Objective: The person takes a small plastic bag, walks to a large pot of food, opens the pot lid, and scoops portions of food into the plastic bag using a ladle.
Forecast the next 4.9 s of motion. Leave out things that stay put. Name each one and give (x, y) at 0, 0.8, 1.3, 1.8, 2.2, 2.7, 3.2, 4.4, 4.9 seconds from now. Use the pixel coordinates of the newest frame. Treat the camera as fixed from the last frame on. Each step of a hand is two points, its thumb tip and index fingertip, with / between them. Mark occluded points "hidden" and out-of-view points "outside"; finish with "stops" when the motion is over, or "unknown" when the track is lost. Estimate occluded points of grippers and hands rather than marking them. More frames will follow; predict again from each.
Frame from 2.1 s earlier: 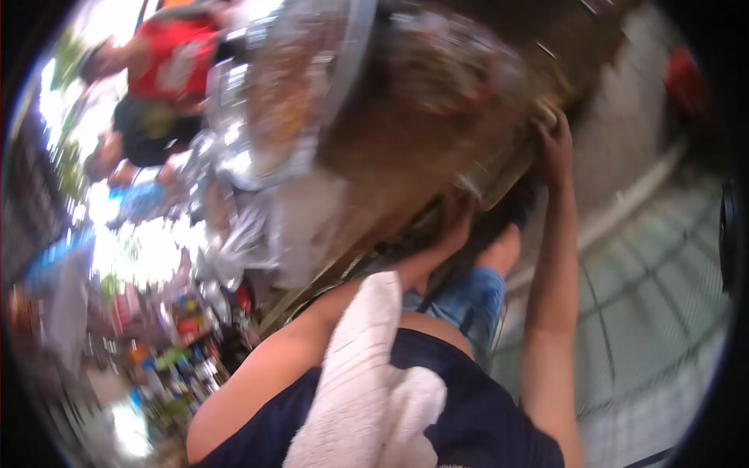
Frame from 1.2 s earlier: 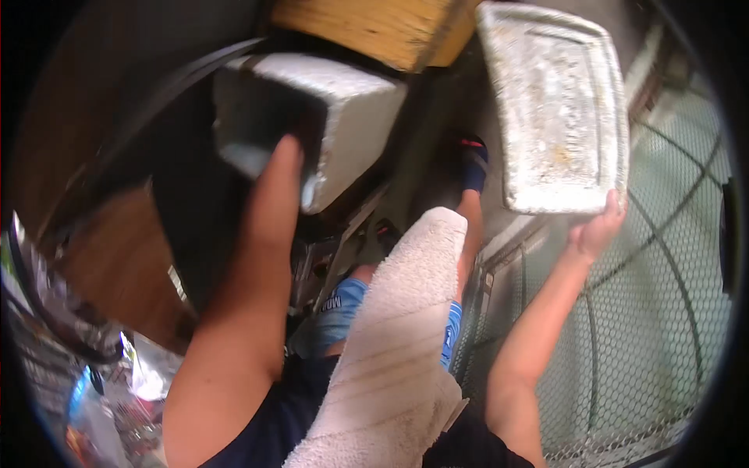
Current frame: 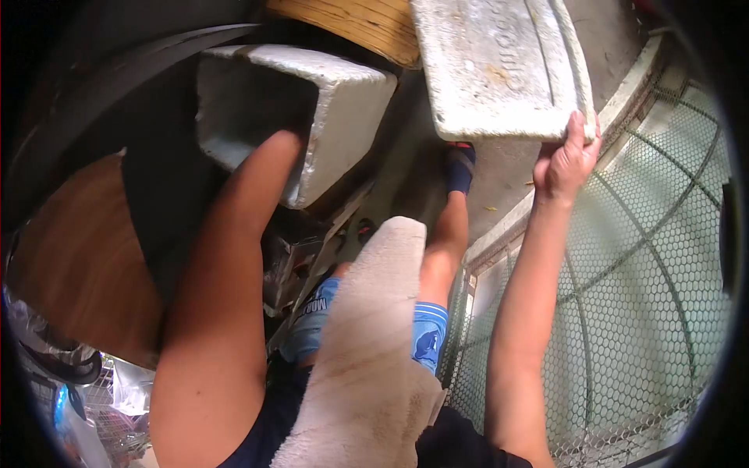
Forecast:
white styrofoam box lid: (503, 61) (541, 114) (462, 214) hidden hidden hidden hidden hidden hidden
wrapped portion of white rice: hidden hidden (216, 400) (199, 387) (197, 397) (153, 444) (140, 403) (208, 437) (188, 429)
left hand: (315, 104)/(307, 90) (295, 307)/(278, 277) (208, 392)/(204, 379) (165, 362)/(182, 349) (167, 378)/(184, 372) (138, 443)/(140, 427) (159, 408)/(158, 401) (199, 449)/(197, 439) (185, 427)/(177, 416)
right hand: (577, 114)/(586, 107) (639, 221)/(638, 187) (594, 308)/(607, 252) (256, 239)/(264, 217) (137, 356)/(130, 349) (166, 456)/(141, 421) (146, 412)/(128, 395) (210, 388)/(202, 380) (205, 394)/(203, 389)

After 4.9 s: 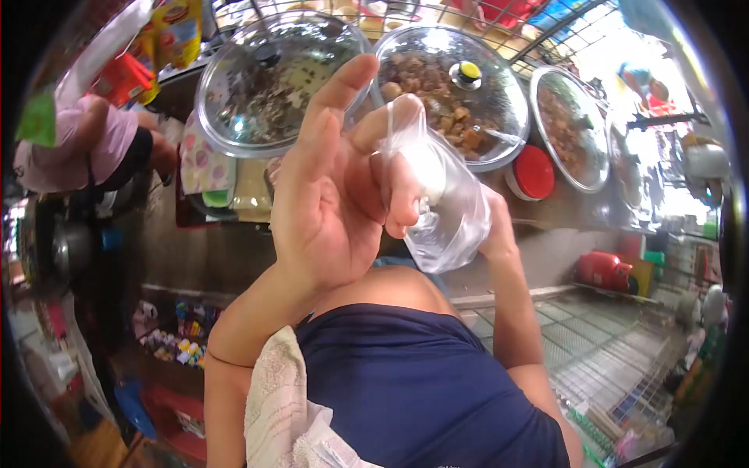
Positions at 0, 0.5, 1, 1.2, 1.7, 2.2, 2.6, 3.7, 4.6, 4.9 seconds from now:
translucent plastic carrier bag: (438, 199) (400, 144) (336, 149) (366, 149) (259, 193) hidden hidden hidden hidden hidden
packet of green vegetables: (425, 187) (458, 198) hidden hidden hidden hidden hidden hidden hidden hidden
large aluminium pot lid: hidden hidden hidden hidden hidden (63, 248) (63, 248) (40, 249) (19, 240) (19, 237)
left hand: (299, 111)/(368, 71) (300, 96)/(363, 89) (270, 128)/(298, 112) (320, 108)/(326, 88) (199, 212)/(187, 189) (74, 293)/(70, 291) (75, 304)/(73, 305) (62, 336)/(65, 339) (48, 355)/(48, 358) (47, 357)/(49, 360)
right hand: (457, 199)/(457, 190) (487, 189)/(492, 179) (395, 177)/(396, 146) (415, 164)/(421, 152) (349, 163)/(344, 138) (95, 273)/(94, 271) (73, 259)/(75, 259) (30, 255)/(28, 253) unknown

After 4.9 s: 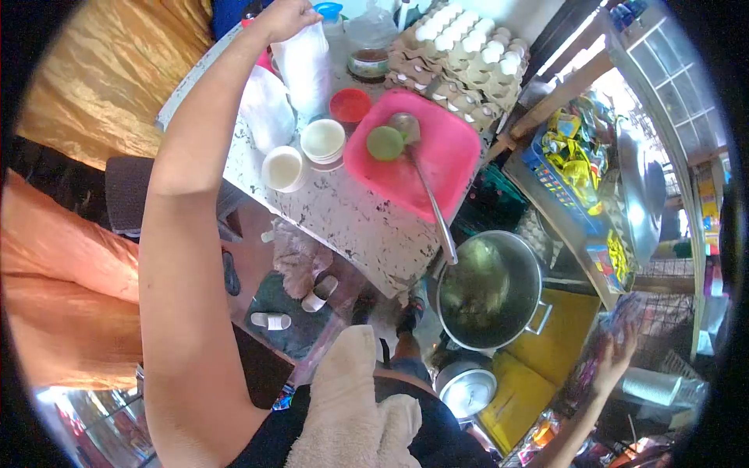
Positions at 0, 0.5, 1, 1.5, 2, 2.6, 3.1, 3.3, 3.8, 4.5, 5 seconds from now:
small clear plastic bag: (304, 61) (301, 53) outside (160, 157) (392, 261) (531, 336) (536, 317) (527, 322) (516, 368) (418, 395) (316, 341)
left hand: (319, 21)/(309, 22) (315, 6)/(310, 1) outside unknown
right hand: (613, 336)/(627, 320) (580, 336)/(595, 320) (541, 300)/(550, 281) (396, 164)/(398, 93) (468, 272)/(493, 236) (551, 361)/(577, 338) (556, 347)/(559, 348) (527, 360)/(545, 345) (543, 373)/(542, 366) (461, 378)/(464, 371) (439, 254)/(454, 240)

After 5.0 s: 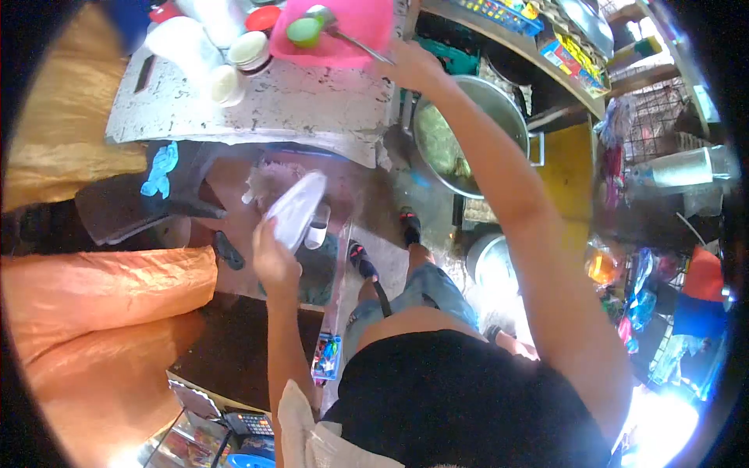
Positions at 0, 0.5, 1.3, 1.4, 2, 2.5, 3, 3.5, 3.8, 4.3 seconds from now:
small clear plastic bag: (296, 208) (301, 218) (358, 205) (363, 204) (358, 219) (353, 212) (369, 220) (379, 224) (386, 206) (390, 199)
long metal ladle: (357, 44) (488, 89) (493, 144) (494, 149) (490, 166) (495, 162) (502, 150) (491, 172) (492, 167) (493, 166)
left hand: (278, 238)/(274, 217) (288, 250)/(291, 235) (357, 232)/(345, 210) (357, 233)/(348, 212) (352, 243)/(346, 223) (344, 238)/(339, 218) (361, 245)/(357, 224) (370, 246)/(366, 227) (377, 229)/(373, 210) (377, 220)/(378, 199)
right hand: (381, 70)/(393, 58) (480, 98)/(483, 83) (493, 169)/(494, 163) (496, 166)/(496, 162) (512, 185)/(504, 178) (507, 180)/(501, 171) (510, 176)/(512, 172) (509, 181)/(508, 179) (511, 177)/(512, 179) (510, 187)/(507, 182)

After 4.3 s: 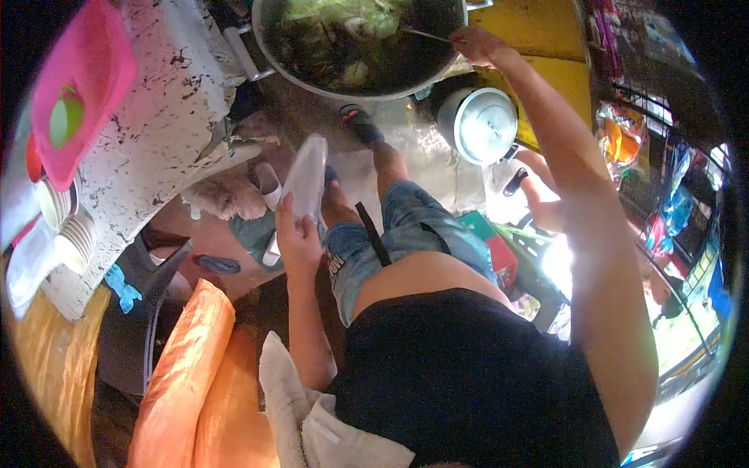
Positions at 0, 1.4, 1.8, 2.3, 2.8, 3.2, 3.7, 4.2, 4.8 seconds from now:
small clear plastic bag: (304, 180) (289, 191) (291, 188) (289, 187) (288, 191) (287, 192) (285, 188) (303, 176) (300, 173)
long metal ladle: (419, 33) (409, 40) (404, 16) (403, 15) (377, 25) (419, 59) (416, 42) (359, 37) (375, 31)
left hand: (307, 219)/(290, 194) (288, 232)/(272, 205) (288, 231)/(272, 202) (288, 231)/(270, 203) (286, 233)/(269, 206) (284, 235)/(269, 206) (282, 232)/(267, 203) (296, 219)/(281, 190) (297, 218)/(280, 191)
right hand: (457, 48)/(449, 41) (446, 58)/(440, 52) (442, 41)/(436, 35) (436, 38)/(429, 32) (446, 58)/(419, 39) (484, 83)/(464, 69) (441, 45)/(442, 48) (379, 48)/(383, 55) (400, 46)/(405, 44)

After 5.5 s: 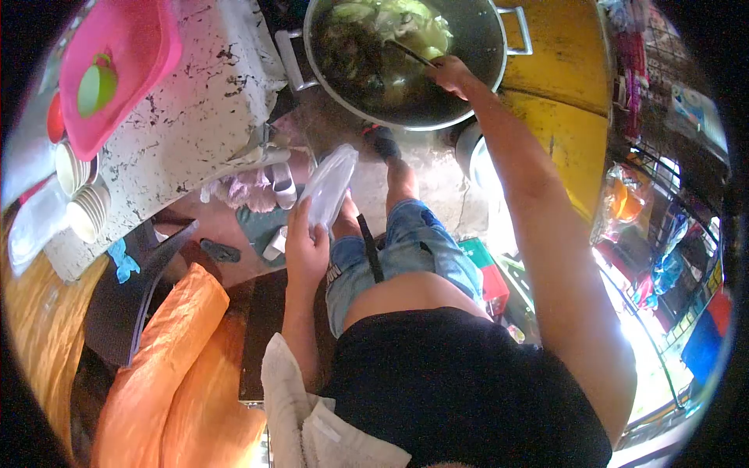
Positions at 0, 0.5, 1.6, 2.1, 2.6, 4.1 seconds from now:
small clear plastic bag: (329, 187) (332, 183) (338, 183) (334, 187) (344, 183) (320, 194)
long metal ladle: (408, 53) (423, 50) (460, 54) (432, 14) (428, 39) (445, 42)
left hand: (317, 227)/(307, 198) (320, 223)/(310, 194) (325, 223)/(316, 192) (325, 228)/(314, 200) (335, 223)/(324, 194) (314, 237)/(301, 210)
right hand: (426, 71)/(430, 69) (447, 64)/(456, 66) (496, 79)/(492, 74) (466, 44)/(460, 40) (449, 53)/(446, 59) (465, 83)/(465, 76)

